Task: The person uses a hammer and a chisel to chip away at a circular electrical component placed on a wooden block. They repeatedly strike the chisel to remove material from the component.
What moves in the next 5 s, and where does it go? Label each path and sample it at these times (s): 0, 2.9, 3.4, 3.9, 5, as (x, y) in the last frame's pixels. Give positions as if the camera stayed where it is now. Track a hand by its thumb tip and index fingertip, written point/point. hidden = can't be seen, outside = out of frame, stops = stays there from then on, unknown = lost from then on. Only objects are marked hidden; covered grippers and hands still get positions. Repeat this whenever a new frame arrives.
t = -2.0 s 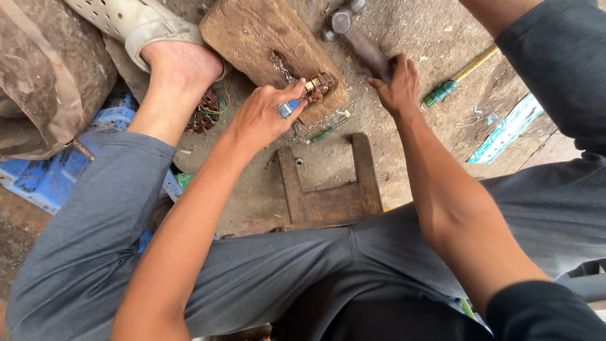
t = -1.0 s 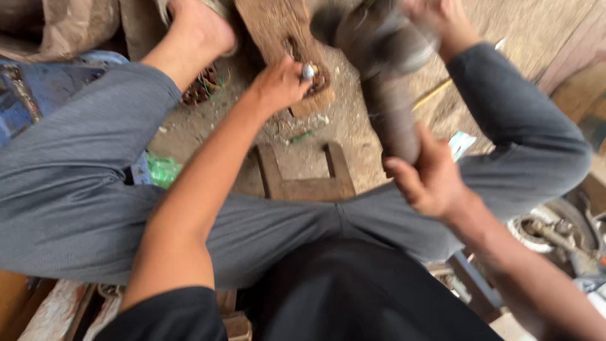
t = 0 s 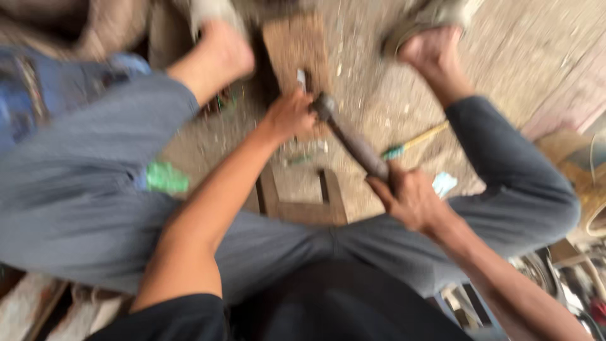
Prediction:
ball-peen hammer with wooden handle: (355, 145) (384, 121) (372, 112) stops
blue-handled chisel: hidden hidden hidden (348, 110) (312, 102)
circular copper-wound stator: (320, 115) (320, 115) (320, 115) (320, 115) (295, 109)
left hand: (320, 109)/(313, 106) (296, 70)/(292, 76) unknown
right hand: (382, 184)/(395, 178) (387, 145)/(399, 148) (351, 139)/(360, 120) (344, 119)/(347, 113) (306, 109)/(315, 96)

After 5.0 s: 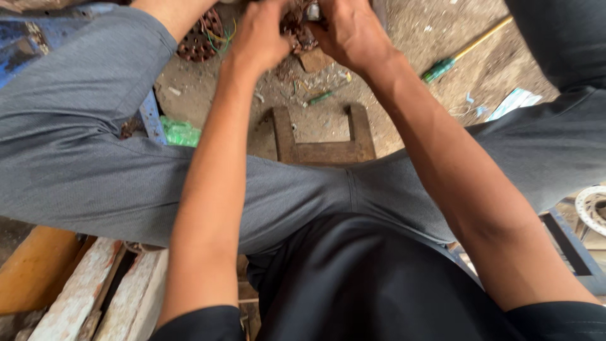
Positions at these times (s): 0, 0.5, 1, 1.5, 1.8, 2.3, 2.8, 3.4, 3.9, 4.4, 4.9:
ball-peen hammer with wooden handle: (381, 14) (381, 14) (381, 14) (381, 14) outside outside outside outside outside outside (353, 34)
blue-handled chisel: (313, 13) (312, 1) (311, 1) (302, 41) (295, 55) (320, 15) (329, 7) (329, 14) (327, 18) (336, 27) (312, 35)
circular copper-wound stator: (299, 32) (307, 28) (317, 24) (328, 18) (328, 18) (328, 18) (328, 18) (328, 18) (328, 18) (328, 18) (320, 27)
left hand: (295, 40)/outside (322, 20)/outside (328, 7)/outside (316, 37)/(316, 29) (310, 46)/(313, 36) (329, 11)/(325, 1) (338, 2)/outside (336, 8)/outside (338, 17)/(328, 6) (347, 26)/(335, 22) (350, 31)/(333, 20)
right hand: (308, 25)/(316, 3) (307, 12)/(322, 4) (310, 12)/outside (370, 26)/(391, 19) (371, 49)/(393, 44) (396, 52)/(411, 43) (415, 28)/(424, 41) (394, 28)/(413, 40) (391, 35)/(407, 36) (396, 23)/(414, 43) (392, 57)/(410, 62)

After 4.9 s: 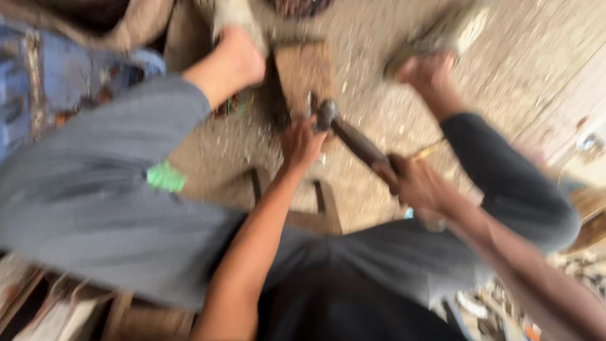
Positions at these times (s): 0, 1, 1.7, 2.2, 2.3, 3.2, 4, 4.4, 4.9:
ball-peen hammer with wooden handle: (360, 145) (378, 136) stops
blue-handled chisel: (303, 119) (263, 118) (282, 106) (279, 102) (282, 100) (339, 129) (479, 254) (470, 242) (367, 154)
circular copper-wound stator: (322, 122) (302, 123) (315, 114) (314, 113) (315, 110) (318, 103) (309, 99) (314, 106) (316, 105)
wooden block: (306, 87) (306, 87) (326, 80) (332, 82) stops
left hand: (333, 126)/(321, 114) (278, 126)/(273, 108) (293, 114)/(290, 96) (295, 111)/(291, 93) (296, 108)/(292, 88) (354, 143)/(357, 125) (294, 99)/(293, 79) (304, 104)/(311, 83) (304, 98)/(318, 84)
right hand: (380, 166)/(386, 170) (325, 150)/(331, 152) (307, 120)/(296, 118) (335, 115)/(336, 107) (329, 114)/(333, 91) (337, 138)/(345, 127) (472, 241)/(471, 236) (468, 235)/(465, 231) (359, 152)/(362, 140)

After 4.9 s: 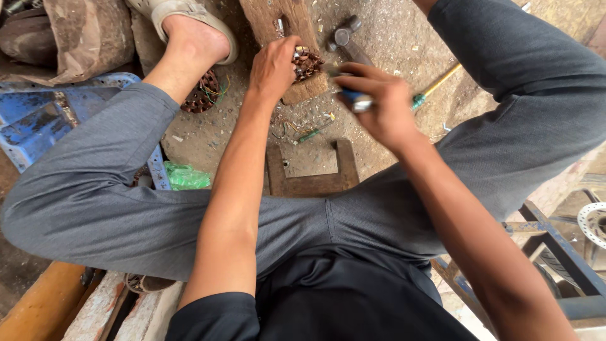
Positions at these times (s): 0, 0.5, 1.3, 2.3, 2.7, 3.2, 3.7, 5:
ball-peen hammer with wooden handle: (360, 57) (360, 57) (360, 57) (360, 57) (360, 57) (360, 56) outside outside
blue-handled chisel: (350, 93) (314, 88) (301, 43) (292, 27) (287, 45) (291, 61) (300, 46) (304, 46)
circular copper-wound stator: (303, 63) (304, 68) (303, 66) (286, 69) stops
left hand: (290, 61)/(298, 40) (293, 68)/(296, 51) (300, 68)/(297, 44) (301, 31)/(295, 23) (300, 53)/(295, 46) (300, 64)/(292, 62) (306, 53)/(298, 54) (310, 57)/(307, 48)
right hand: (342, 94)/(338, 78) (323, 98)/(307, 76) (304, 53)/(305, 42) unknown

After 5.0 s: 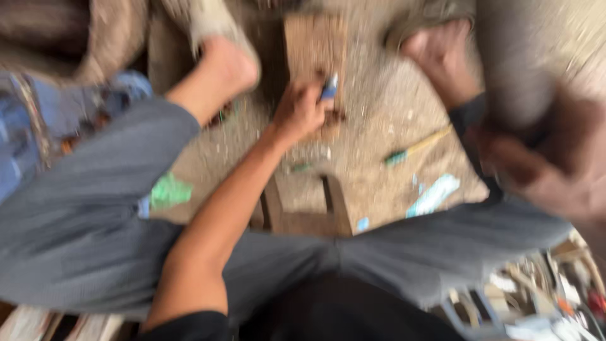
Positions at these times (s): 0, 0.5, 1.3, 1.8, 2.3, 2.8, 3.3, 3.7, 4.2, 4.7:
ball-peen hammer with wooden handle: (516, 62) (375, 138) (431, 124) (456, 91) (377, 129) (361, 145) (488, 185) (477, 208) (479, 203) (476, 202)
blue-handled chisel: (329, 91) (342, 91) (325, 99) (332, 108) (321, 120) (309, 122) (306, 100) (289, 74) (300, 93) (317, 93)
left hand: (331, 102)/(331, 94) (332, 105)/(332, 94) (330, 109)/(342, 95) (331, 119)/(327, 118) (327, 122)/(329, 117) (317, 131)/(322, 126) (316, 116)/(315, 112) (305, 90)/(304, 88) (314, 106)/(310, 100) (323, 104)/(320, 94)
right hand: (451, 149)/(465, 105) (426, 178)/(433, 164) (439, 189)/(451, 172) (441, 158)/(446, 142) (412, 171)/(421, 161) (389, 187)/(401, 167) (467, 218)/(465, 219) (461, 239)/(454, 242) (465, 231)/(454, 227) (458, 229)/(452, 227)

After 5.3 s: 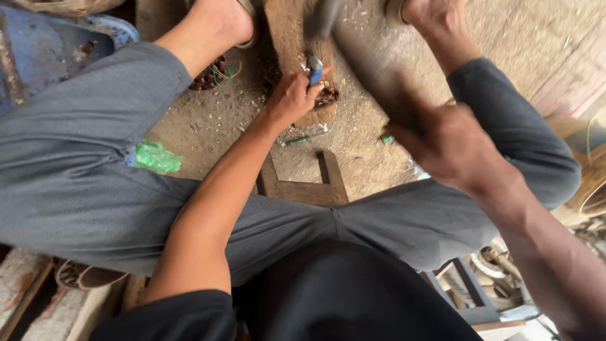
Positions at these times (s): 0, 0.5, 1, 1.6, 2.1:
ball-peen hammer with wooden handle: (371, 74) (408, 67) (485, 198) (485, 186) (485, 188)
blue-handled chisel: (314, 74) (315, 76) (307, 61) stops
left hand: (319, 86)/(327, 69) (323, 86)/(327, 73) (317, 77)/(308, 77) unknown
right hand: (390, 131)/(403, 68) (413, 130)/(430, 68) (472, 223)/(490, 192) (478, 213)/(475, 193) (473, 212)/(476, 190)

